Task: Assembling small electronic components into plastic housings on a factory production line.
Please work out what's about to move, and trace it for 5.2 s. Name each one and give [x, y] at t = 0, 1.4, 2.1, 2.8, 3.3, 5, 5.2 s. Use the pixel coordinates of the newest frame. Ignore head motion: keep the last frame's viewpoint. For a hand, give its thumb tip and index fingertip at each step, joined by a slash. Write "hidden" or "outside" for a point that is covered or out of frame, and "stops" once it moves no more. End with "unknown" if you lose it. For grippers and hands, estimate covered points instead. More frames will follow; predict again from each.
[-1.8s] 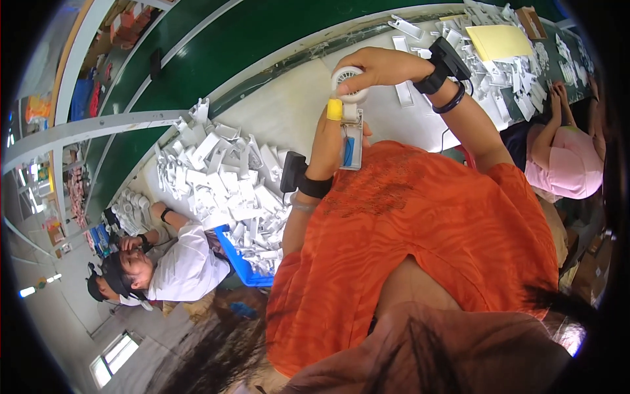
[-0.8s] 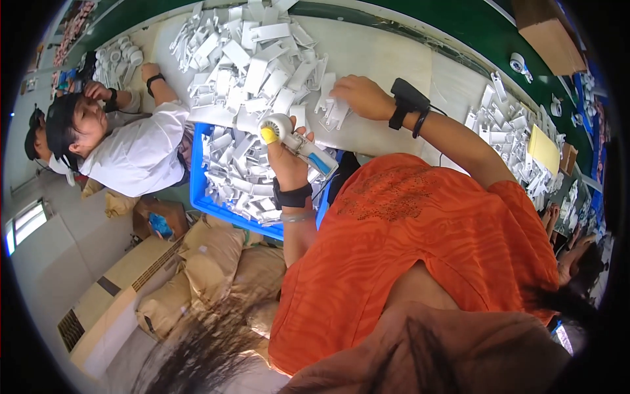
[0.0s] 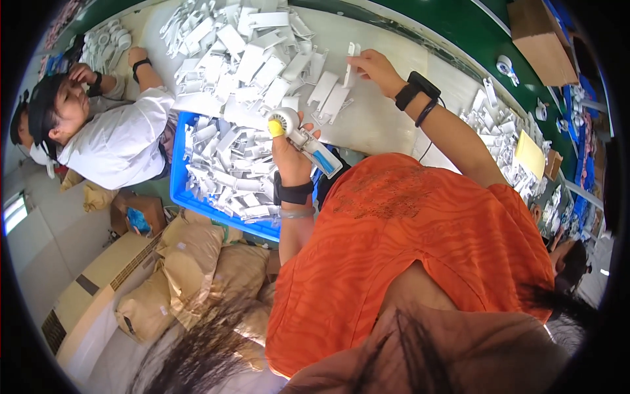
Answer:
white handheld mini fan: [305, 141] [317, 147] [331, 137] [364, 105] [379, 89] [386, 8] outside
white plastic handle cover: [335, 102] [337, 97] [358, 102] [402, 113] [392, 100] [394, 29] outside
left hand: [272, 124]/[289, 114] [280, 129]/[298, 118] [301, 117]/[317, 109] [332, 83]/[343, 77] [351, 75]/[353, 71] [374, 23]/[372, 3] outside
right hand: [347, 61]/[353, 60] [339, 119]/[324, 114] [373, 110]/[370, 100] [390, 122]/[390, 108] [378, 113]/[384, 93] [419, 95]/[407, 102] [423, 103]/[413, 111]

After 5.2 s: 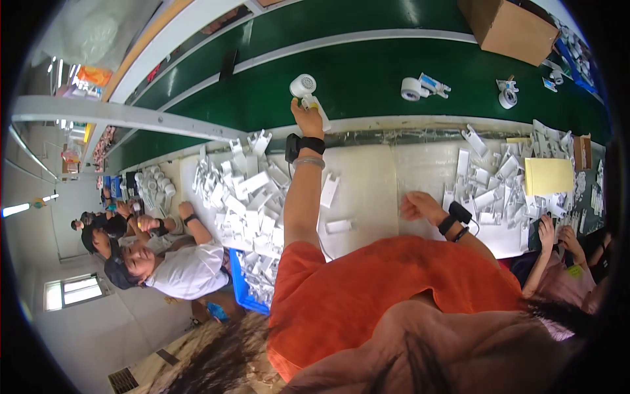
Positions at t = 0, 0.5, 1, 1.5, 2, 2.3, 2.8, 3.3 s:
white handheld mini fan: [310, 99] [317, 89] [318, 91] [314, 87] [304, 87] [292, 91] [273, 93] [240, 132]
white mini fan with blue battery: [422, 87] [422, 87] [422, 87] [422, 87] [401, 90] [399, 90] [408, 103] [385, 189]
white plastic handle cover: [321, 115] [315, 99] [316, 101] [312, 96] [304, 97] [299, 100] [276, 102] [241, 140]
left hand: [316, 106]/[302, 95] [323, 116]/[305, 106] [380, 202]/[386, 193] [322, 110]/[306, 99] [315, 111]/[301, 99] [309, 104]/[304, 102] [300, 107]/[288, 105] [382, 185]/[383, 163]
right hand: [408, 193]/[403, 202] [406, 193]/[403, 203] [406, 117]/[402, 119] [416, 107]/[412, 106] [400, 101]/[405, 90] [393, 101]/[400, 98] [414, 96]/[413, 95] [390, 171]/[387, 171]

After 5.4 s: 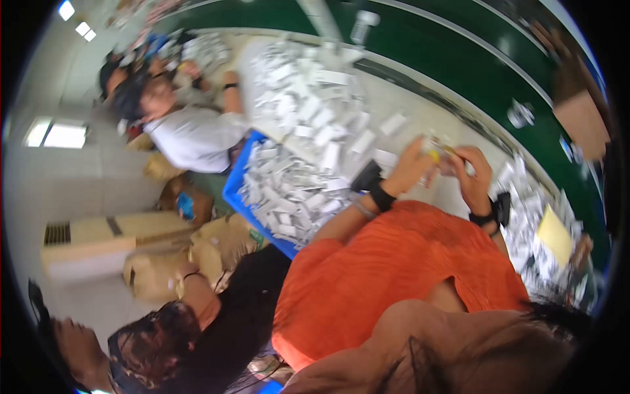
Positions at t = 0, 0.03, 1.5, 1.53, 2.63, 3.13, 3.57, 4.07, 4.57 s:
white mini fan with blue battery: [436, 156] [435, 153] [450, 158] [449, 158] [451, 160] [450, 162] stops
left hand: [434, 158]/[442, 150] [431, 158]/[440, 149] [439, 167]/[451, 151] [439, 167]/[450, 151] [447, 160]/[451, 161] [449, 164]/[454, 160] [447, 166]/[452, 158] [444, 167]/[448, 164] [445, 168]/[449, 165]
right hand: [456, 157]/[457, 151] [455, 158]/[457, 152] [456, 169]/[458, 164] [455, 169]/[458, 163] [454, 169]/[456, 165] [455, 168]/[457, 163] [454, 169]/[455, 165] stops

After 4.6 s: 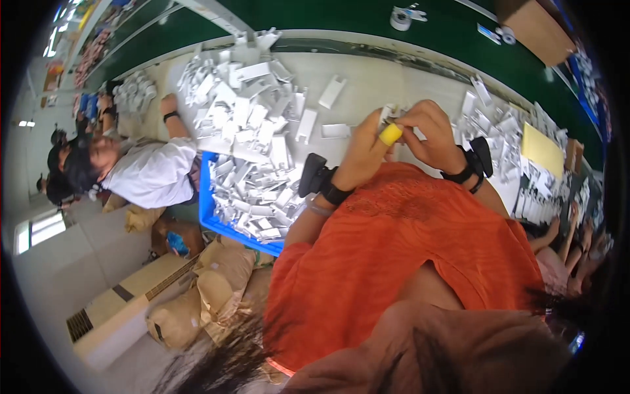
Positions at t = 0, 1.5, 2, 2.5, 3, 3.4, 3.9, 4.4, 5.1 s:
white mini fan with blue battery: [392, 124] [330, 37] outside outside outside outside hidden hidden hidden
white mini fan with blue battery: [406, 17] [406, 17] [406, 17] outside [378, 13] [399, 94] [389, 133] [411, 118] [402, 115]
left hand: [395, 127]/[399, 121] [316, 26]/[329, 27] [390, 96]/[401, 98] [376, 104]/[386, 103] [381, 93]/[367, 59] [393, 121]/[401, 117] [380, 145]/[385, 123] [381, 114]/[388, 103] [383, 128]/[389, 103]
right hand: [402, 129]/[402, 124] [417, 146]/[416, 134] [403, 36]/[400, 33] [371, 2]/[368, 4] [397, 60]/[391, 60] [413, 107]/[403, 104] [397, 144]/[403, 140] [408, 118]/[407, 106] [405, 126]/[402, 119]

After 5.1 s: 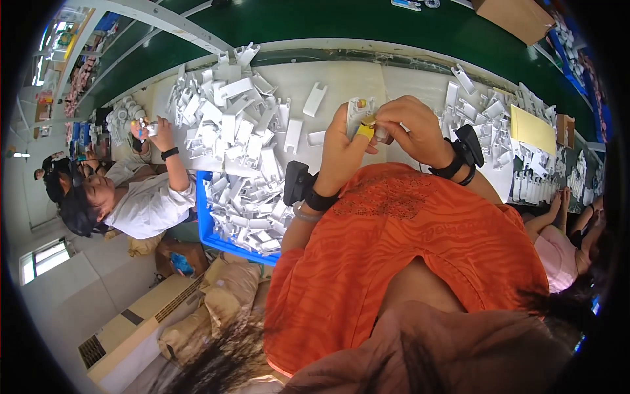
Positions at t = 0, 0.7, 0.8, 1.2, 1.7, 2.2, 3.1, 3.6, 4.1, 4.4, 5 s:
white mini fan with blue battery: [363, 118] [367, 122] [368, 122] [366, 121] [377, 120] stops
left hand: [363, 130]/[366, 104] [370, 133]/[372, 109] [370, 133]/[373, 109] [365, 132]/[369, 111] [372, 133]/[370, 114] [368, 131]/[370, 117] [372, 133]/[374, 121] [371, 134]/[373, 118] [372, 134]/[374, 118] [371, 134]/[376, 115] [380, 132]/[381, 108]

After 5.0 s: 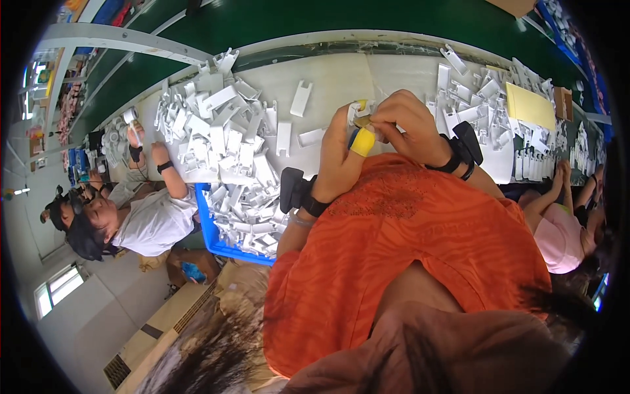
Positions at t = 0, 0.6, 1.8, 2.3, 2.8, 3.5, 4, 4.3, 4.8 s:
white mini fan with blue battery: [359, 120] [359, 125] [363, 122] [365, 121] [362, 123] [274, 44] [243, 21] stops
white mini fan with blue battery: [290, 4] [290, 4] [290, 4] [290, 4] [290, 4] [290, 4] [290, 4] [195, 4] [248, 26]
left hand: [368, 132]/[366, 106] [366, 135]/[357, 107] [364, 130]/[359, 106] [363, 129]/[365, 111] [360, 129]/[362, 113] [251, 38]/[260, 34] [333, 75]/[343, 73] [322, 83]/[333, 79] [322, 83]/[310, 70]
right hand: [377, 126]/[377, 120] [376, 132]/[376, 124] [377, 127]/[374, 121] [377, 128]/[376, 121] [374, 133]/[371, 126] [375, 108]/[368, 95] [299, 12]/[297, 6] outside [307, 10]/[314, 15]

